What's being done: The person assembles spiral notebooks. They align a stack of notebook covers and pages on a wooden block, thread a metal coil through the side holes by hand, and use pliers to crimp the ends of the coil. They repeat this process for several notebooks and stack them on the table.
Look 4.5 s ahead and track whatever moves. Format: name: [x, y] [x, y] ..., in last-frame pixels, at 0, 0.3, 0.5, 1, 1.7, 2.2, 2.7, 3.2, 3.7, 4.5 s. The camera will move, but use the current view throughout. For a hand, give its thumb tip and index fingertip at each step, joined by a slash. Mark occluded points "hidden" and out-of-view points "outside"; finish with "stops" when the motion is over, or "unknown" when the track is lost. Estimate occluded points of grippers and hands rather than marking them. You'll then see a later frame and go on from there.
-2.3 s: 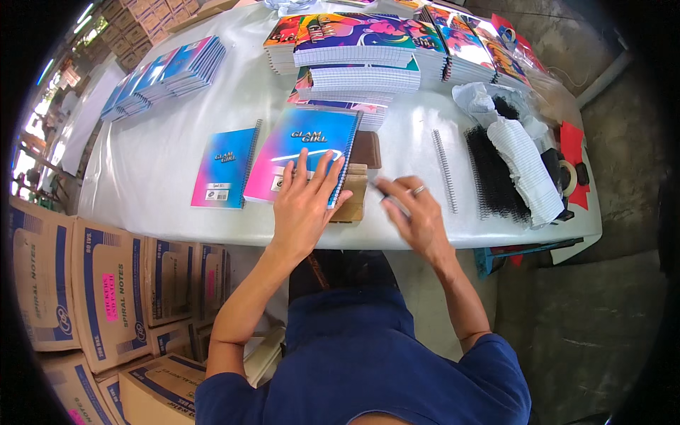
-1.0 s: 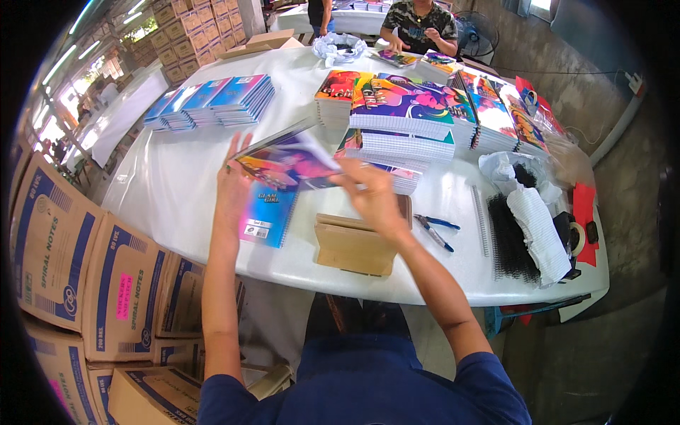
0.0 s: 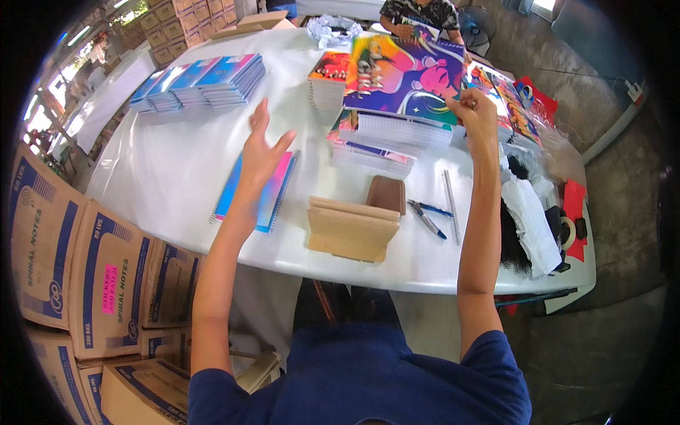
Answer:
Glam Girl notebook: [404, 79] [390, 175] [366, 194] [352, 211] stops
brown rubber pad: [387, 194] [387, 194] [387, 194] [387, 194] [387, 194] [387, 194] [389, 188] [415, 205] [407, 202] [412, 189]
black spiral coil: [452, 206] [452, 206] [452, 206] [452, 206] [484, 224] [466, 224] [474, 255] [462, 228] [457, 229] [442, 222]
left hand: [292, 133]/[269, 100] [327, 168]/[333, 166] [314, 186]/[321, 185] [314, 214]/[298, 182] [409, 215]/[416, 181] [408, 219]/[420, 187] [425, 238]/[440, 207] [409, 224]/[418, 166] [398, 223]/[408, 165] [383, 216]/[391, 154]
right hand: [445, 100]/[454, 104] [426, 211]/[432, 201] [415, 218]/[419, 208] [409, 239]/[394, 225] [432, 216]/[432, 201] [428, 231]/[426, 225] [405, 205]/[396, 190] [434, 215]/[418, 203] [420, 218]/[409, 204] [417, 195]/[403, 192]

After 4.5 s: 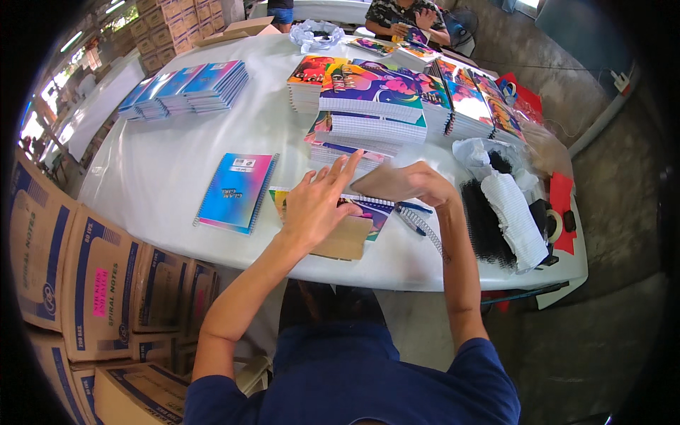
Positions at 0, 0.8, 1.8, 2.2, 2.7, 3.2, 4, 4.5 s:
brown rubber pad: [385, 184] [364, 185] [331, 184] [327, 181] [326, 172] [323, 167] [320, 177] [312, 167]
black spiral coil: [404, 210] [388, 207] [349, 199] [342, 195] [330, 194] [334, 196] stops
left hand: [358, 212]/[362, 151] [343, 208]/[341, 143] [325, 209]/[305, 138] [311, 199]/[266, 138] [295, 195]/[260, 157] [288, 191]/[258, 160] [295, 197]/[265, 164] [292, 195]/[263, 166]
right hand: [391, 190]/[379, 189] [379, 187]/[366, 185] [343, 190]/[341, 186] [336, 185]/[334, 182] [334, 181]/[327, 183] [332, 162]/[331, 168] [325, 173]/[326, 176] [318, 171]/[312, 165]

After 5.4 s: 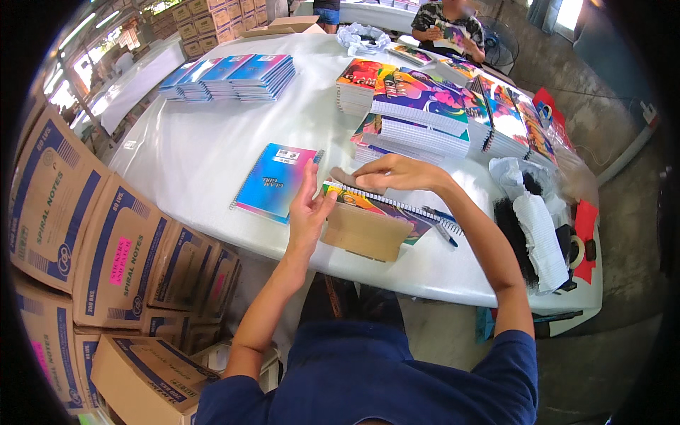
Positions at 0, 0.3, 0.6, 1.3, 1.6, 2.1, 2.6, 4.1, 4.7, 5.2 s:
Glam Girl notebook: [377, 208] [378, 209] [380, 211] [381, 211] [381, 209] [381, 211] [383, 209] [355, 185] [273, 176] [270, 175]
blue-handled pliers: [443, 226] [443, 226] [443, 226] [443, 226] [443, 226] [443, 226] [443, 226] [412, 231] [445, 226] [445, 226]
brown rubber pad: [351, 178] [350, 175] [346, 176] [339, 175] [329, 177] [318, 175] [366, 156] [480, 212] stops
black spiral coil: [396, 203] [398, 205] [398, 207] [390, 204] [385, 198] [380, 196] [391, 197] [365, 185] [302, 179] hidden
left hand: [337, 194]/[311, 161] [338, 191]/[311, 159] [339, 191]/[311, 160] [342, 194]/[312, 165] [343, 194]/[314, 165] [345, 195]/[317, 170] [347, 195]/[340, 159] [353, 200]/[355, 164] [289, 213]/[293, 177] [332, 165]/[334, 129]
right hand: [361, 182]/[357, 182] [358, 176]/[358, 178] [351, 176]/[353, 182] [341, 176]/[360, 191] [335, 182]/[365, 193] [321, 176]/[354, 187] [377, 158]/[393, 172] [420, 238]/[411, 226] [487, 117]/[490, 133] [455, 110]/[467, 116]

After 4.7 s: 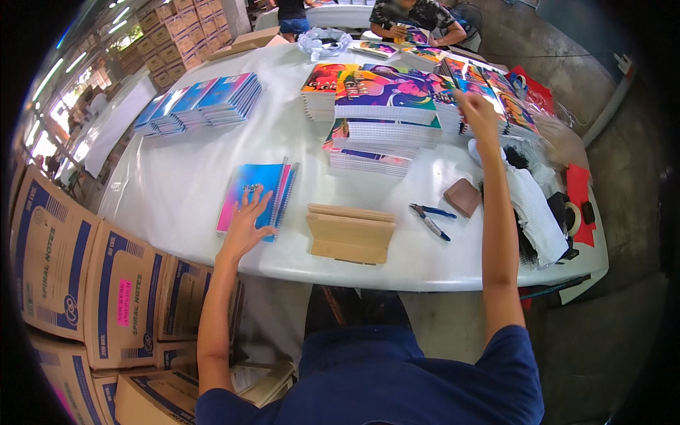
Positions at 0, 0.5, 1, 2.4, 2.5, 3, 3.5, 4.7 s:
Glam Girl notebook: [386, 87] [388, 89] [375, 113] [358, 210] [358, 210] [358, 210] [349, 215] [348, 216]
black spiral coil: hidden hidden hidden [488, 224] [486, 233] [468, 207] [443, 224] [432, 230]
left hand: [274, 232]/[271, 197] [304, 179]/[298, 144] [312, 126]/[306, 112] [284, 222]/[258, 194] [283, 217]/[257, 190] [377, 205]/[376, 164] [400, 214]/[410, 192] [413, 239]/[428, 200]
right hand: [452, 99]/[458, 114] [419, 97]/[432, 101] [424, 146]/[440, 148] [487, 195]/[490, 191] [488, 196]/[489, 193] [455, 190]/[453, 185] [422, 217]/[415, 211] [452, 201]/[456, 185]

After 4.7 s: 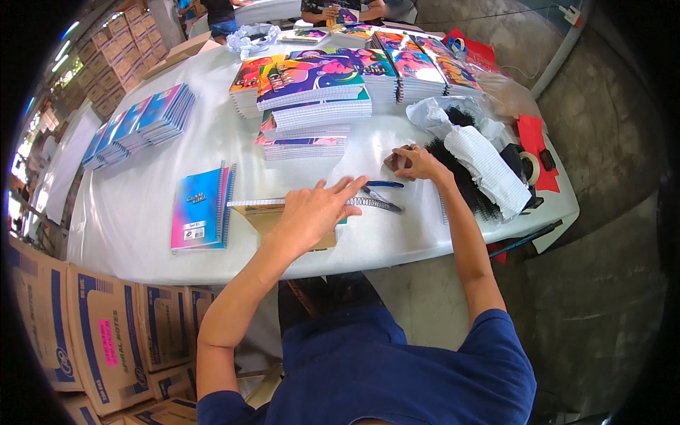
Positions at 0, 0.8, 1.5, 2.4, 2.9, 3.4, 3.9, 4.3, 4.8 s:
Glam Girl notebook: [287, 206] [287, 204] [287, 206] [285, 203] [292, 197] [292, 191] [274, 191] stops
blue-handled pliers: [379, 191] [379, 191] [379, 191] [379, 191] [379, 191] [379, 191] [371, 186] [369, 182] [320, 236]
brown rubber pad: [399, 160] [334, 180] [302, 181] [263, 185] [245, 187] [356, 146] [395, 165] stops
black spiral coil: [374, 203] [365, 195] [348, 189] [308, 192] [299, 186] [306, 178] [308, 200] [309, 192] [308, 192]
left hand: [356, 216]/[365, 173] [333, 204]/[314, 138] [302, 206]/[277, 143] [262, 203]/[213, 157] [251, 201]/[207, 171] [236, 175]/[258, 171] [298, 235]/[291, 194] [304, 221]/[297, 187] [289, 224]/[291, 185]
right hand: [397, 170]/[399, 153] [355, 179]/[335, 174] [323, 174]/[313, 177] [281, 179]/[276, 181] [275, 171]/[269, 176] [366, 152]/[366, 145] [378, 202]/[378, 181] [372, 198]/[363, 180] [325, 243]/[317, 229]

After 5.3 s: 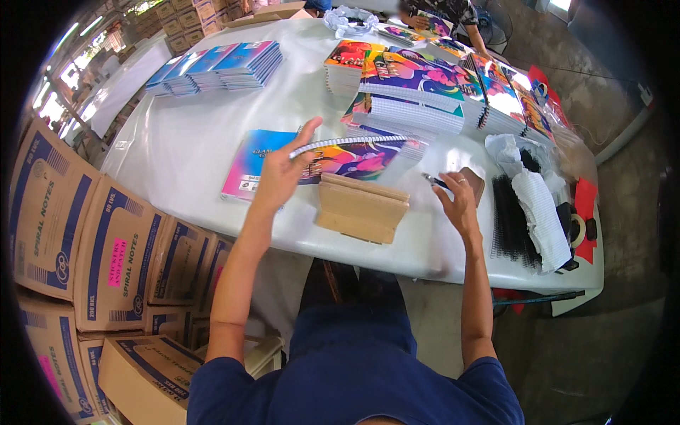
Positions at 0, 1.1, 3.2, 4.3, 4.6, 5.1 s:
Glam Girl notebook: [345, 156] [266, 166] stops
Glam Girl notebook: [412, 74] [411, 75] [355, 188] [357, 189] [354, 190] [359, 193]
brown rubber pad: [472, 185] [472, 185] [472, 185] [466, 191] [464, 187] [434, 187]
black spiral coil: [347, 140] [291, 168] stops
black spiral coil: hidden hidden [451, 194] [439, 214] [448, 219] [443, 206]
left hand: [319, 158]/[315, 123] [253, 143]/[248, 122] [413, 197]/[422, 163] [425, 214]/[430, 180] [419, 218]/[435, 183] [400, 204]/[412, 145]
right hand: [435, 183]/[439, 172] [446, 87]/[459, 99] [435, 191]/[436, 180] [452, 202]/[457, 187] [458, 208]/[460, 183] [449, 189]/[429, 181]

